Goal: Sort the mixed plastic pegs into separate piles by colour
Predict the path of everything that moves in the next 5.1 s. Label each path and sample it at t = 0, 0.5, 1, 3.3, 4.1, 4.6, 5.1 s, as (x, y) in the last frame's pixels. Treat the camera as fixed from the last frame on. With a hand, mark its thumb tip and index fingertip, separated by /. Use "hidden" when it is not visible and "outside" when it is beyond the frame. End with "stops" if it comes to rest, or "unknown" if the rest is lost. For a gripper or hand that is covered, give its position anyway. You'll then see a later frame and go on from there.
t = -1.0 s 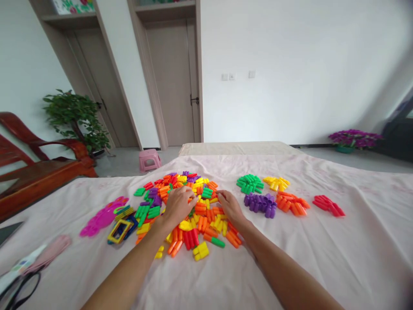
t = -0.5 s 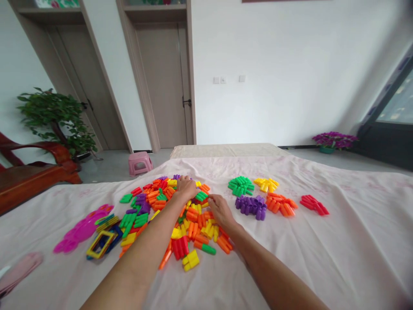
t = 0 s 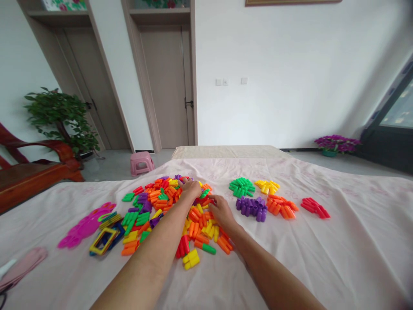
purple magnetic tile: (196, 185) (178, 184) hidden hidden hidden hidden hidden
left hand: (207, 191)/(200, 188) (175, 186)/(175, 186) unknown

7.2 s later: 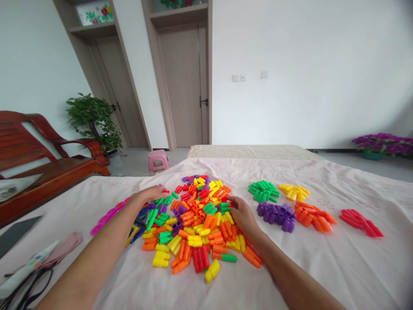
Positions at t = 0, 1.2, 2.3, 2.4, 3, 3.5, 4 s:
red triangular magnetic tile: hidden (204, 193) (204, 193) (204, 193) (203, 193) (178, 177) (115, 209)

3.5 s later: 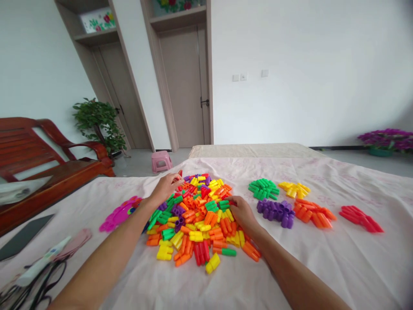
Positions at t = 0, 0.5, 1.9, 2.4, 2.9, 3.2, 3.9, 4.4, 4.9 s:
heap of mixed plastic pegs: (198, 217) (198, 217) (200, 220) (199, 220) (197, 219) (195, 215) (189, 214) (193, 215) (193, 215)
red triangular magnetic tile: (179, 176) (121, 207) hidden hidden hidden hidden hidden hidden hidden
left hand: (183, 182)/(182, 184) (125, 207)/(122, 212) (206, 184)/(206, 187) (184, 184)/(182, 188) (225, 266)/(224, 227) (228, 245)/(230, 224) (229, 227)/(230, 226) (180, 198)/(181, 199) (180, 200)/(180, 200)
right hand: (231, 208)/(223, 201) (231, 208)/(223, 202) (231, 205)/(226, 197) (232, 206)/(226, 198) (232, 193)/(226, 195) (240, 194)/(231, 192) (238, 197)/(232, 194) (236, 217)/(235, 214) (236, 216)/(233, 211)

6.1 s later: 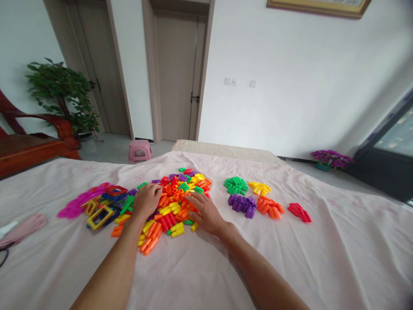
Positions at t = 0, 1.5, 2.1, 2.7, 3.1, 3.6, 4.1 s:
green peg block: (199, 190) (203, 184) (225, 184) (222, 184) hidden hidden hidden
orange peg: hidden hidden hidden hidden (194, 203) (251, 192) (273, 203)
left hand: (161, 190)/(162, 191) (155, 190)/(155, 185) stops
right hand: (191, 212)/(186, 198) (208, 183)/(204, 181) (229, 179)/(225, 179) (193, 199)/(182, 196) (194, 200)/(188, 197) (254, 193)/(253, 189) (275, 208)/(277, 202)

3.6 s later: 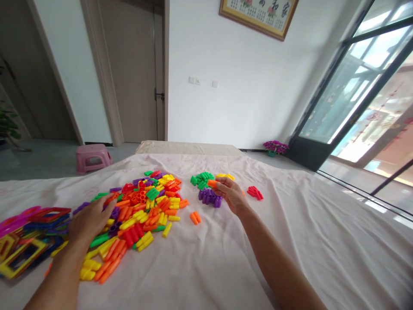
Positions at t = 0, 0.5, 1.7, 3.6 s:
orange peg: (212, 183) (232, 189) (271, 195) (267, 193)
right hand: (217, 184)/(217, 181) (235, 194)/(237, 188) (276, 198)/(275, 193) (230, 196)/(223, 192)

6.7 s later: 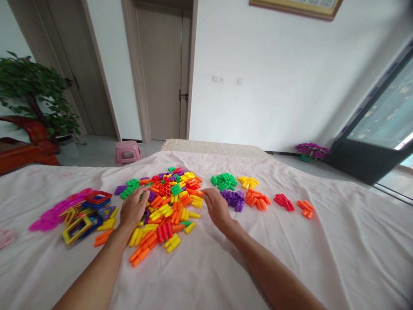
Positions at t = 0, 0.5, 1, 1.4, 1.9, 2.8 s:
orange peg: (201, 194) (297, 191) (315, 209) (313, 208) stops
yellow double peg: (196, 201) (196, 201) (196, 201) (196, 201) (196, 201) (248, 174)
right hand: (203, 195)/(200, 194) (297, 192)/(298, 191) (311, 214)/(314, 210) (303, 198)/(299, 189) (203, 207)/(197, 199) (250, 175)/(249, 171)

